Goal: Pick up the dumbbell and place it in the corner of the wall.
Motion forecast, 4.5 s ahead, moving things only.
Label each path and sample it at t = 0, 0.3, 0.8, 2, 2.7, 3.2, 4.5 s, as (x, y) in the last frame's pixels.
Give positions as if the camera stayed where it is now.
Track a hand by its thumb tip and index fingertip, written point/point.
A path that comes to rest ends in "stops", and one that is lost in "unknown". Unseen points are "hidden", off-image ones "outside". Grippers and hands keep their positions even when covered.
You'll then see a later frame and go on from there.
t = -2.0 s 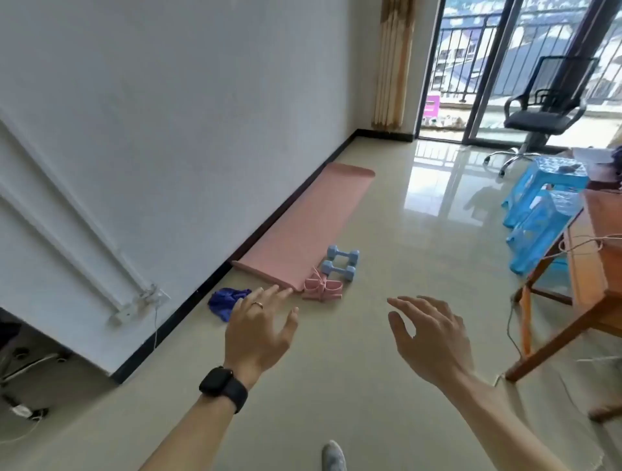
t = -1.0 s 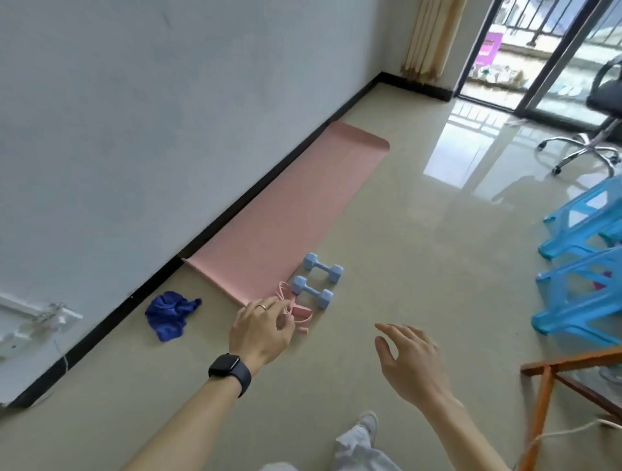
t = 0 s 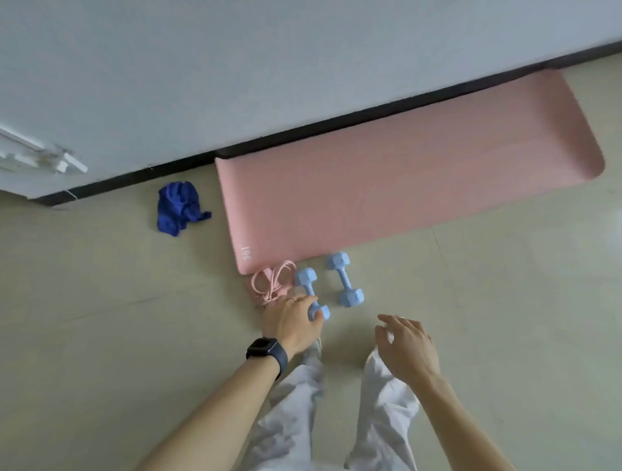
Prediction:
light blue dumbbell: (311, 292) (311, 292) (311, 292) (329, 300) outside outside outside
light blue dumbbell: (345, 280) (345, 280) (345, 280) (412, 295) outside outside outside
left hand: (320, 307)/(317, 299) (321, 301)/(317, 297) (318, 297)/(306, 295) (337, 294)/(329, 293) outside outside outside
right hand: (382, 325)/(379, 312) (369, 288)/(364, 281) (344, 287)/(352, 274) (402, 293)/(404, 287) outside outside outside

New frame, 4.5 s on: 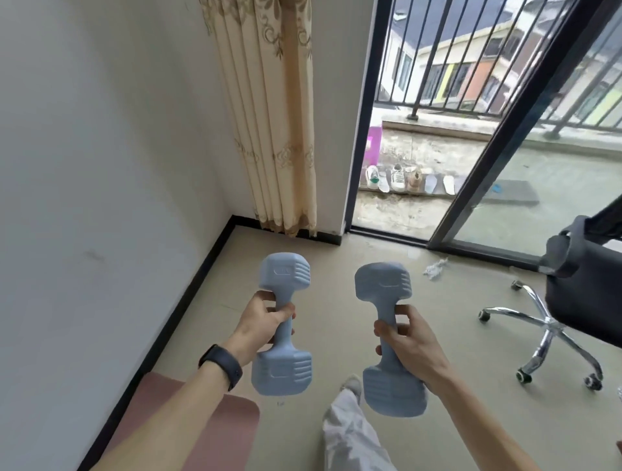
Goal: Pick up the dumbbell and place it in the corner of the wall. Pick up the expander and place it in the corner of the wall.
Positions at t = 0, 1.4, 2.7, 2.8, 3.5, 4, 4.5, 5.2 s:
light blue dumbbell: (283, 325) (311, 249) (315, 253) (314, 253) (315, 248) (315, 248) (315, 248) hidden
light blue dumbbell: (389, 338) (338, 251) (330, 254) (330, 253) (329, 250) (329, 250) (329, 250) hidden
left hand: (292, 306)/(283, 299) (313, 243)/(310, 245) (316, 249)/(314, 249) (316, 249)/(313, 249) (316, 235)/(317, 234) (299, 149)/(298, 147) (237, 141)/(224, 137) outside
right hand: (378, 324)/(382, 316) (334, 249)/(336, 252) (328, 252)/(328, 254) (327, 252)/(328, 254) (331, 232)/(329, 232) (321, 140)/(319, 140) (266, 114)/(256, 119) outside

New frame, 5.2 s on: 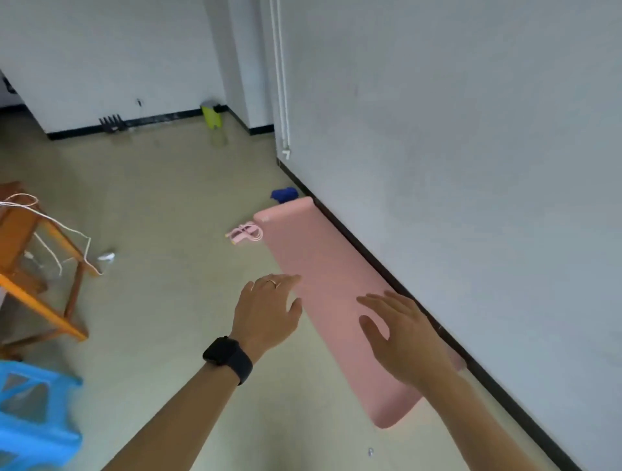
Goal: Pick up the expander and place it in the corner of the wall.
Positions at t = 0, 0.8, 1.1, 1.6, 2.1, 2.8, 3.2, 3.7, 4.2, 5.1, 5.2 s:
pink pedal expander: (245, 232) (245, 232) (245, 232) (245, 232) (245, 232) (245, 232) (247, 232) (250, 225) (246, 216) (226, 156) (224, 160)
left hand: (297, 295)/(299, 271) (195, 181)/(196, 173) (185, 165)/(185, 159) (180, 152)/(185, 149) (203, 156)/(209, 157) (222, 207)/(228, 208) (226, 227)/(235, 225) (237, 229)/(248, 225) (234, 213)/(238, 212) (226, 153)/(232, 153) (225, 156)/(232, 156)
right hand: (365, 316)/(359, 299) (244, 178)/(244, 172) (227, 163)/(227, 159) (211, 153)/(216, 154) (219, 160)/(226, 164) (227, 208)/(234, 212) (238, 225)/(245, 227) (247, 221)/(253, 221) (244, 217)/(248, 217) (209, 156)/(212, 156) (203, 159)/(205, 159)

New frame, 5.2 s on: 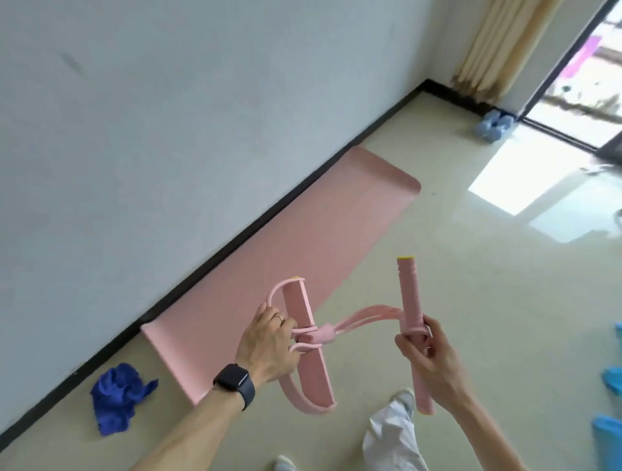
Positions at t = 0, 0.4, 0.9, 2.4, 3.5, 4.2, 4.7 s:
pink pedal expander: (330, 332) (466, 230) (521, 120) (528, 25) (471, 95) (455, 111) (454, 116)
left hand: (304, 348)/(287, 340) (438, 239)/(419, 232) (499, 126)/(484, 122) (517, 32)/(508, 35) (465, 109)/(463, 108) (445, 124)/(439, 128) (447, 117)/(438, 124)
right hand: (397, 344)/(404, 327) (539, 244)/(549, 228) (580, 111)/(593, 92) (548, 20)/(546, 19) (480, 92)/(478, 91) (456, 118)/(452, 113) (459, 125)/(458, 124)

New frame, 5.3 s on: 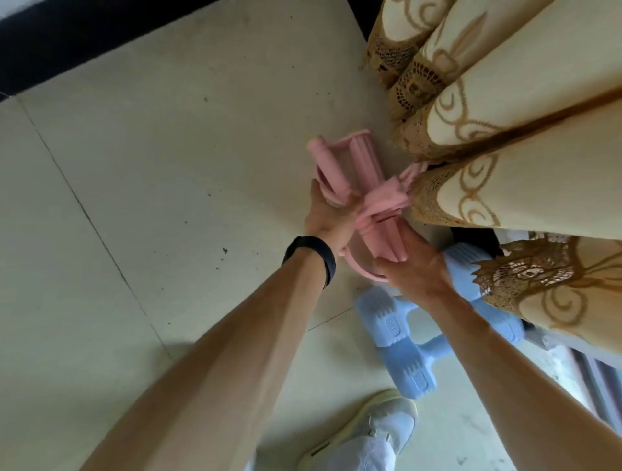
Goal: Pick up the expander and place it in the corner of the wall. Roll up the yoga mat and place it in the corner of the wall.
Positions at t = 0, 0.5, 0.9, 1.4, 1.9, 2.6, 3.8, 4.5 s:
pink pedal expander: (371, 204) (374, 214) (387, 195) (387, 195) (387, 195) hidden hidden hidden
left hand: (362, 193)/(315, 181) (352, 224)/(332, 187) (223, 344)/(234, 299) unknown
right hand: (380, 256)/(392, 215) (387, 283)/(394, 248) (323, 423)/(323, 346) unknown

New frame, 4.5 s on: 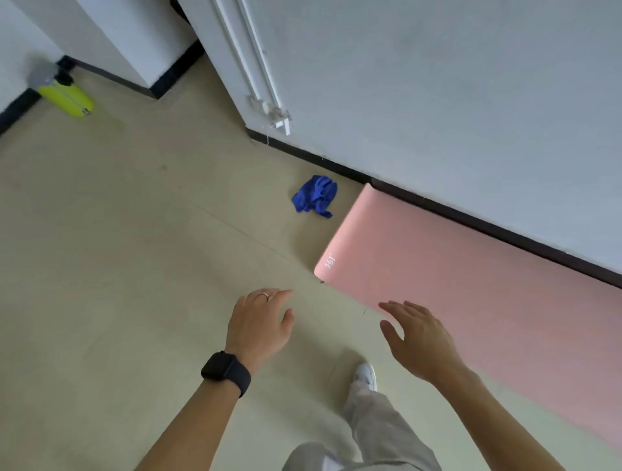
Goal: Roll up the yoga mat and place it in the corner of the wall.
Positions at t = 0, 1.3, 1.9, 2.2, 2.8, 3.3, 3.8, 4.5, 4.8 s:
pink yoga mat: (476, 291) (399, 260) (396, 258) (401, 264) (397, 264) (404, 267) (429, 280) (467, 302) (472, 305)
left hand: (286, 310)/(288, 293) (323, 255)/(324, 261) (349, 281)/(349, 266) (365, 278)/(358, 269) (370, 277)/(356, 267) (384, 291)/(372, 277) (405, 302)/(391, 283) (427, 313)/(416, 296) (438, 314)/(424, 298)
right hand: (384, 321)/(381, 301) (361, 293)/(370, 285) (366, 258)/(377, 256) (371, 256)/(383, 254) (376, 252)/(382, 250) (383, 258)/(402, 250) (408, 274)/(425, 265) (439, 301)/(450, 291) (438, 303)/(455, 290)

